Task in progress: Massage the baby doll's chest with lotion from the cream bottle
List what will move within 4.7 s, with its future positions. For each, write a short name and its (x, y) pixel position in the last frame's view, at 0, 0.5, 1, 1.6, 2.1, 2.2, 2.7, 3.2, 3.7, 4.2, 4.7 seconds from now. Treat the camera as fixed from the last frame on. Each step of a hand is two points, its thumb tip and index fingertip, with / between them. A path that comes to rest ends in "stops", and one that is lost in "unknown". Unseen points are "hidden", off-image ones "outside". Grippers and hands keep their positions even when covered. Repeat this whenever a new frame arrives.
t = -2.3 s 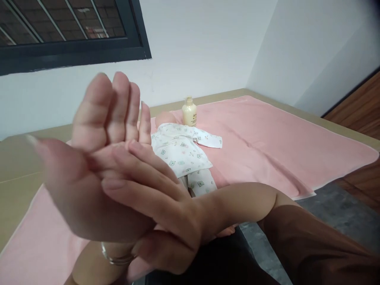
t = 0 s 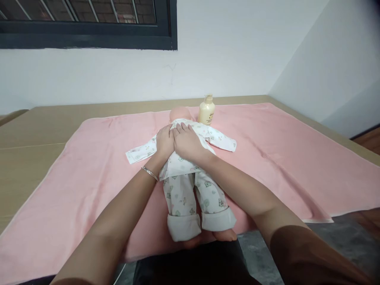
left hand: (172, 130)/(174, 125) (171, 128)/(175, 130) (176, 126)/(179, 130) (179, 128)/(182, 130) (179, 130)/(179, 127) stops
right hand: (177, 137)/(175, 128) (179, 130)/(183, 126) (183, 127)/(186, 123) (185, 124)/(188, 130) (185, 125)/(187, 126) (184, 127)/(187, 125) (184, 125)/(188, 122) (183, 129)/(185, 126) (183, 129)/(182, 127) (182, 132)/(182, 125) (183, 131)/(184, 129)

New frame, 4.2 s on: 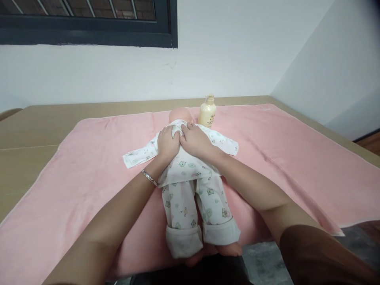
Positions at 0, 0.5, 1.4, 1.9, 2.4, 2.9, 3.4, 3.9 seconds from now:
left hand: (176, 132)/(177, 128) (178, 133)/(179, 128) (177, 133)/(177, 126) (174, 133)/(175, 126) (174, 133)/(176, 127) (175, 133)/(179, 129) (182, 84)/(193, 91) (190, 78)/(199, 90)
right hand: (182, 135)/(182, 127) (184, 134)/(184, 131) (185, 133)/(188, 134) (180, 132)/(178, 127) (184, 130)/(180, 128) (181, 133)/(176, 131) (206, 99)/(209, 75) (206, 111)/(207, 91)

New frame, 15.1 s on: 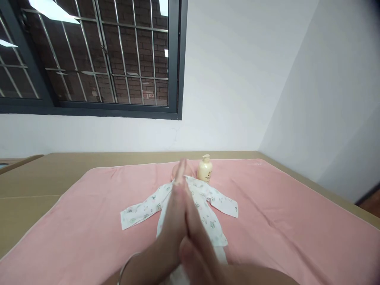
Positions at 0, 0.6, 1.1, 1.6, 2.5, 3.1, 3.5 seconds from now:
baby doll in white patterned pajamas: (199, 222) (199, 222) (191, 232) stops
left hand: (177, 179)/(184, 164) (178, 172)/(179, 167) (176, 183)/(177, 179) (176, 184)/(178, 181) (181, 185)/(181, 191) (181, 185)/(180, 191) (180, 184)/(179, 186)

